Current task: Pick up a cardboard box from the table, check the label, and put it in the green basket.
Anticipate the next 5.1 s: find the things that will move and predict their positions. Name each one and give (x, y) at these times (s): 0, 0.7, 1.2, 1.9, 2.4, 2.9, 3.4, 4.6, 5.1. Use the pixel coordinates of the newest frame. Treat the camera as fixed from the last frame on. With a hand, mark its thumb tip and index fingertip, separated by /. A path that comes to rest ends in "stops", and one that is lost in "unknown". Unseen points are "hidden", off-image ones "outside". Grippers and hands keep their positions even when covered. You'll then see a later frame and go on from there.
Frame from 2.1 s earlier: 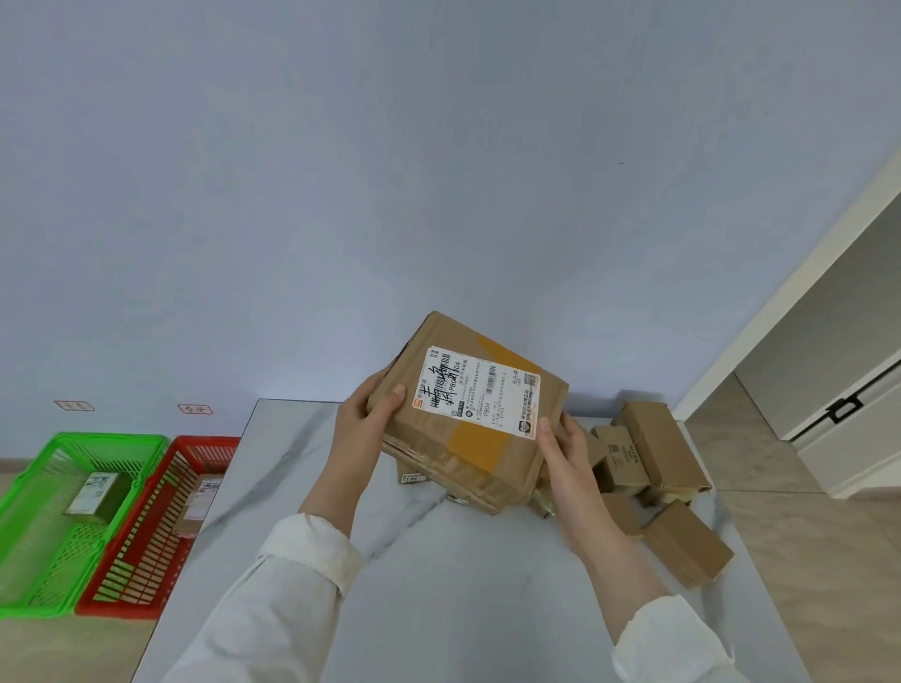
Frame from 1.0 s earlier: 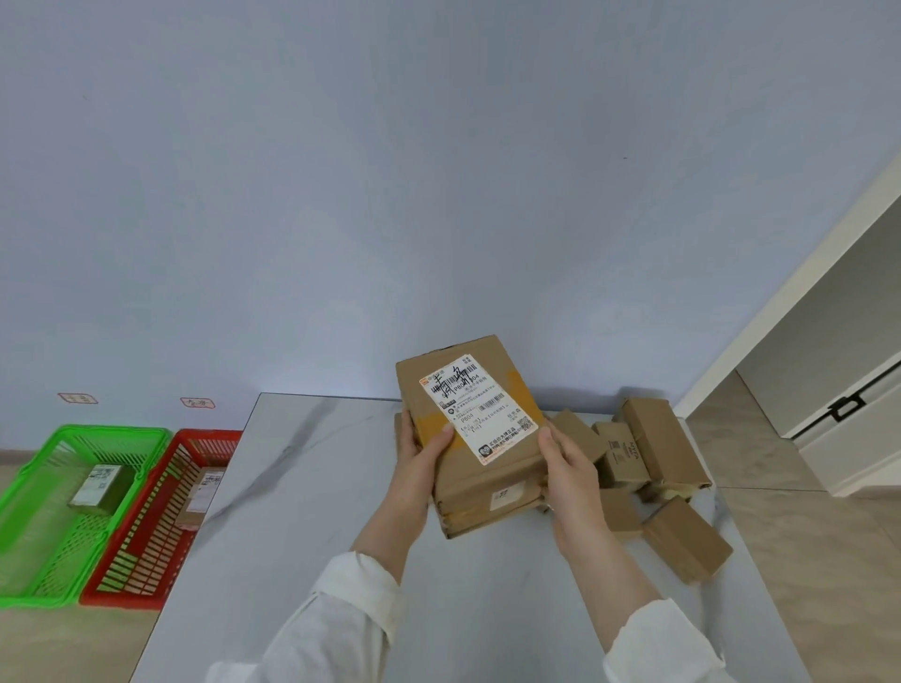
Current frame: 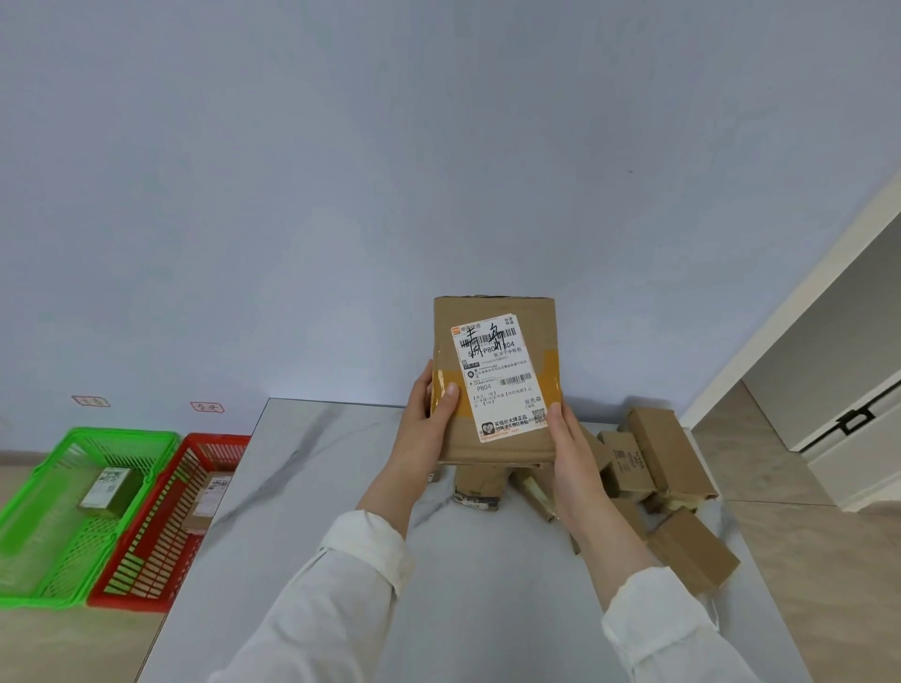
cardboard box with orange tape: (496, 379) (521, 376) (529, 376) (394, 481) outside outside outside (51, 534) (64, 550)
left hand: (456, 382)/(439, 361) (482, 381)/(463, 359) (491, 380)/(471, 359) (353, 497)/(335, 479) outside outside outside (16, 537)/(19, 535) (30, 552)/(33, 535)
right hand: (546, 401)/(547, 386) (573, 399)/(573, 382) (581, 400)/(582, 382) (446, 486)/(445, 465) outside outside outside (42, 543)/(78, 529) (59, 564)/(97, 545)

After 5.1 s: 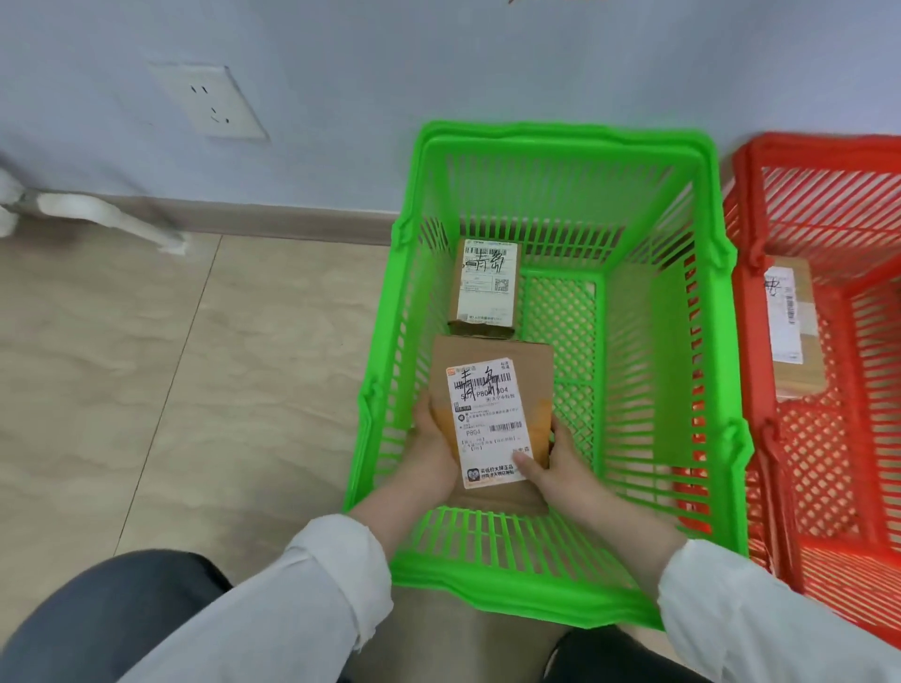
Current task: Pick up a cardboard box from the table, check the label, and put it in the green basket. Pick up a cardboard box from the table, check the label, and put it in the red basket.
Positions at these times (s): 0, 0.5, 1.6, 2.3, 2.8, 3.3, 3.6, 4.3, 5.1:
left hand: (443, 428)/(419, 386) (484, 409)/(469, 358) (507, 386)/(501, 332) unknown
right hand: (509, 454)/(542, 411) (518, 421)/(565, 382) (565, 410)/(634, 367) unknown

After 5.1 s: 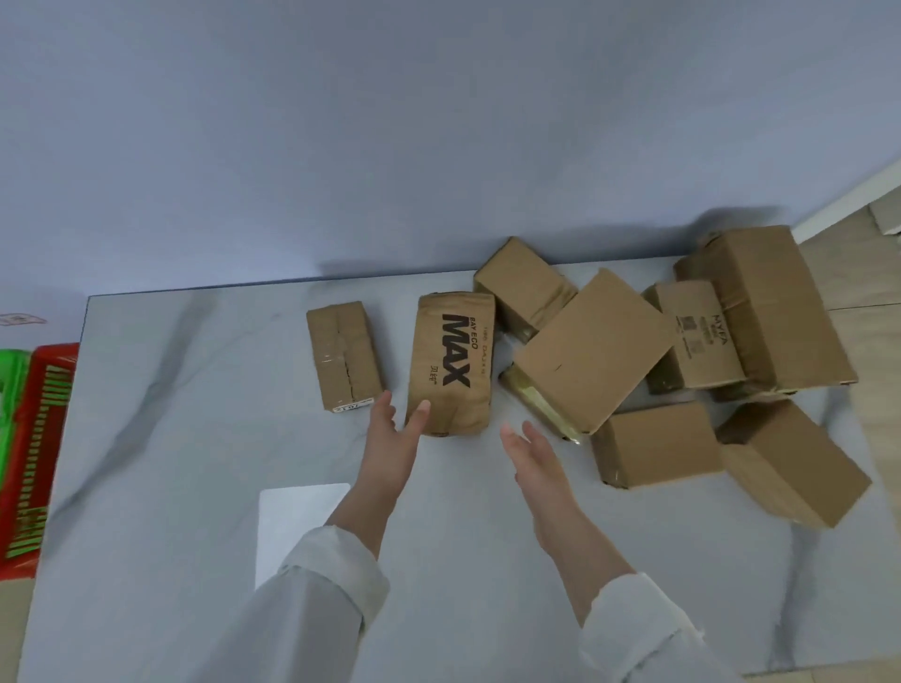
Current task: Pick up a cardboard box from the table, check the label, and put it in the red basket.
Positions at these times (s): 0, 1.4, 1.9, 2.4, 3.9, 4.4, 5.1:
crumpled cardboard box printed MAX: (452, 362) (460, 394) outside outside outside hidden hidden
left hand: (425, 397)/(388, 386) (507, 423)/(378, 378) outside/(214, 525) outside/(271, 678) unknown
right hand: (502, 425)/(521, 419) (515, 525)/(615, 355) unknown

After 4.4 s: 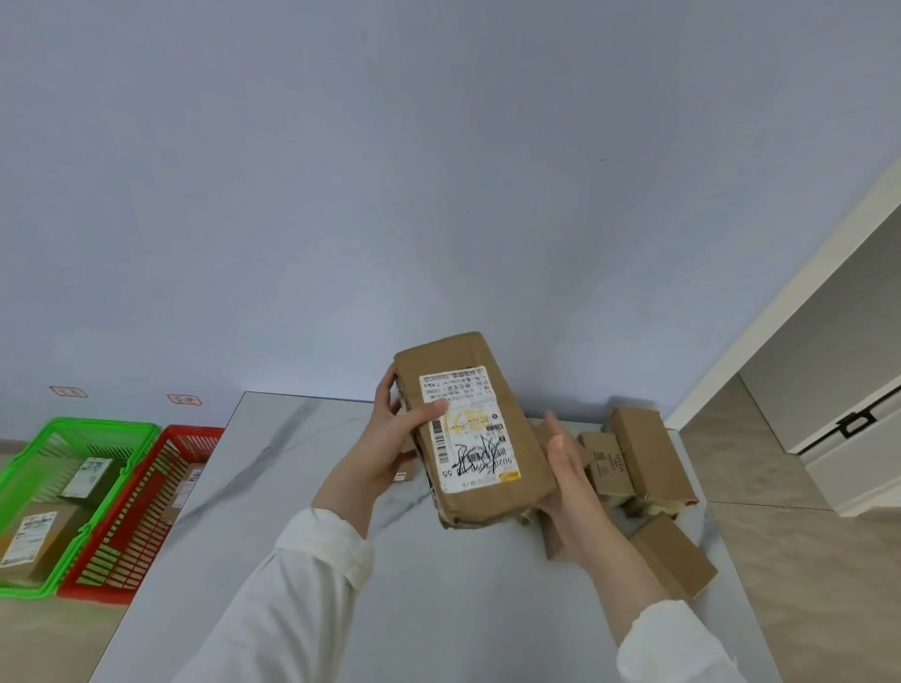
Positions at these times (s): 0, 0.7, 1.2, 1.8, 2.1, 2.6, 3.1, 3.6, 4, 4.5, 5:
crumpled cardboard box printed MAX: (470, 430) (473, 519) (485, 405) (485, 410) (495, 414) (492, 421) (500, 418) (456, 447) (251, 544) outside outside
left hand: (451, 407)/(407, 361) (449, 419)/(452, 414) (408, 402)/(417, 418) (451, 408)/(448, 397) (455, 415)/(451, 402) (454, 418)/(454, 408) (463, 413)/(468, 407) (417, 459)/(413, 449) (201, 582)/(210, 559) outside outside
right hand: (548, 437)/(538, 408) (518, 490)/(490, 454) (497, 438)/(521, 411) (510, 436)/(520, 401) (532, 437)/(520, 410) (533, 439)/(524, 413) (542, 437)/(530, 412) (495, 458)/(488, 442) (288, 542)/(295, 517) outside outside

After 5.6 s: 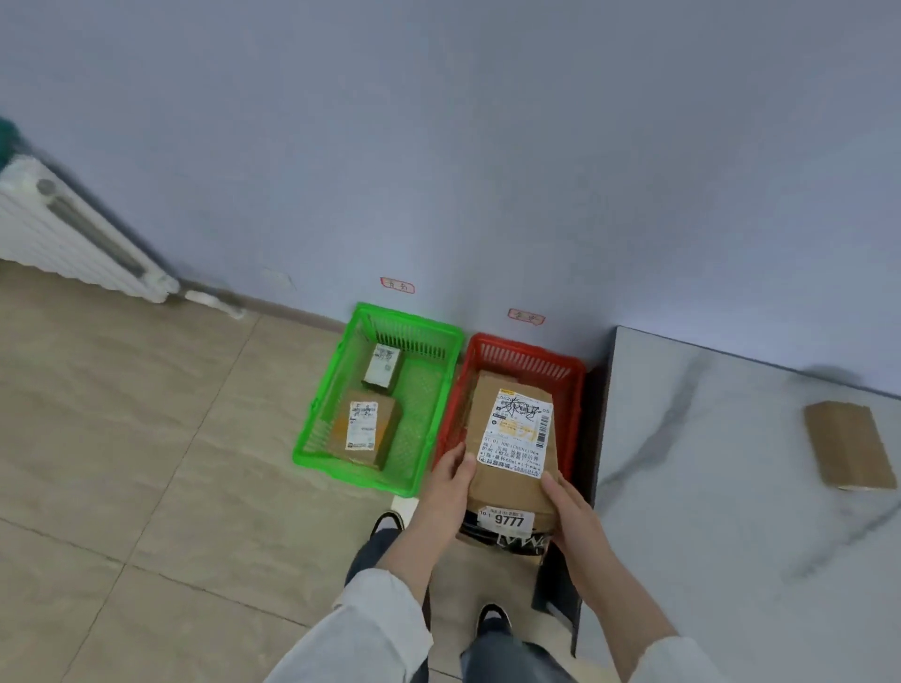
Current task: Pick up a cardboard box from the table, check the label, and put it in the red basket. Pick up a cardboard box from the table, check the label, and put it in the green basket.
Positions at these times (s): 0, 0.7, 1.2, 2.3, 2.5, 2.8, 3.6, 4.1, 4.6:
crumpled cardboard box printed MAX: (511, 453) (503, 459) (494, 477) stops
left hand: (471, 451)/(467, 440) (492, 418)/(480, 405) (474, 447)/(464, 447) (486, 470)/(486, 447) (486, 471)/(485, 447) (472, 461)/(474, 449) (649, 530)/(658, 529) outside outside
right hand: (534, 477)/(541, 467) (522, 463)/(518, 449) (516, 460)/(534, 460) (489, 468)/(498, 452) (488, 470)/(498, 454) (501, 466)/(510, 457) (727, 609)/(704, 584) outside outside

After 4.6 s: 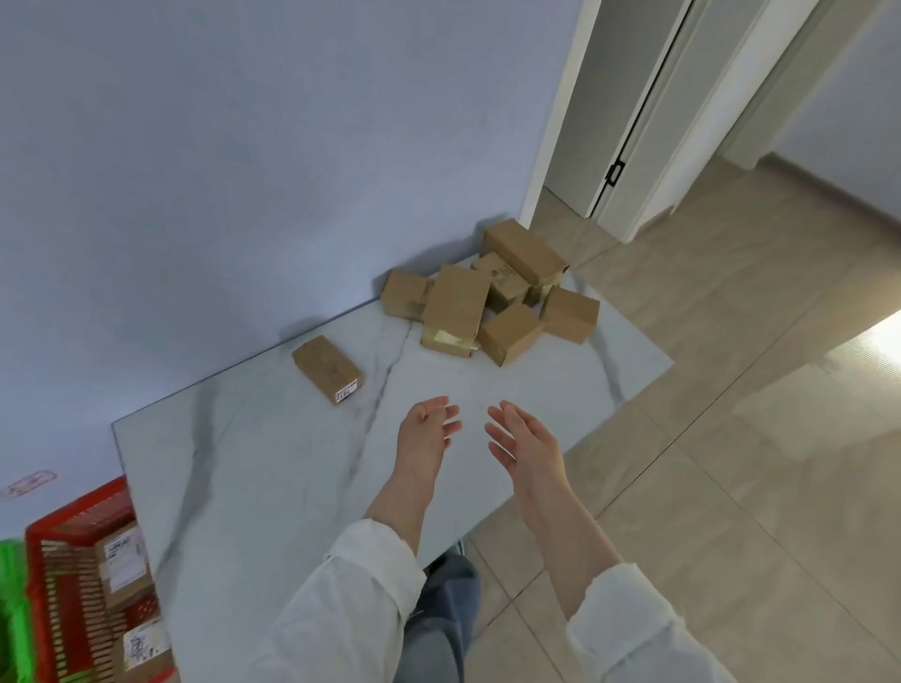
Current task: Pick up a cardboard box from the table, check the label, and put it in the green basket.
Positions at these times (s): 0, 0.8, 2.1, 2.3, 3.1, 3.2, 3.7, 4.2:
plain cardboard box with clear tape and white label: (455, 308) (455, 308) (466, 265) (469, 259) (468, 233) (470, 233) (468, 211) (497, 207)
left hand: (435, 409)/(448, 400) (455, 287)/(432, 294) (446, 286)/(444, 292) (448, 269)/(438, 275) (440, 261)/(423, 231) (445, 242)/(414, 222) (438, 209)/(431, 226) (463, 213)/(445, 227)
right hand: (505, 406)/(498, 404) (502, 280)/(508, 295) (481, 252)/(484, 241) (475, 254)/(492, 222) (489, 220)/(479, 219) (492, 225)/(483, 216) (502, 228)/(497, 194) (523, 201)/(522, 188)

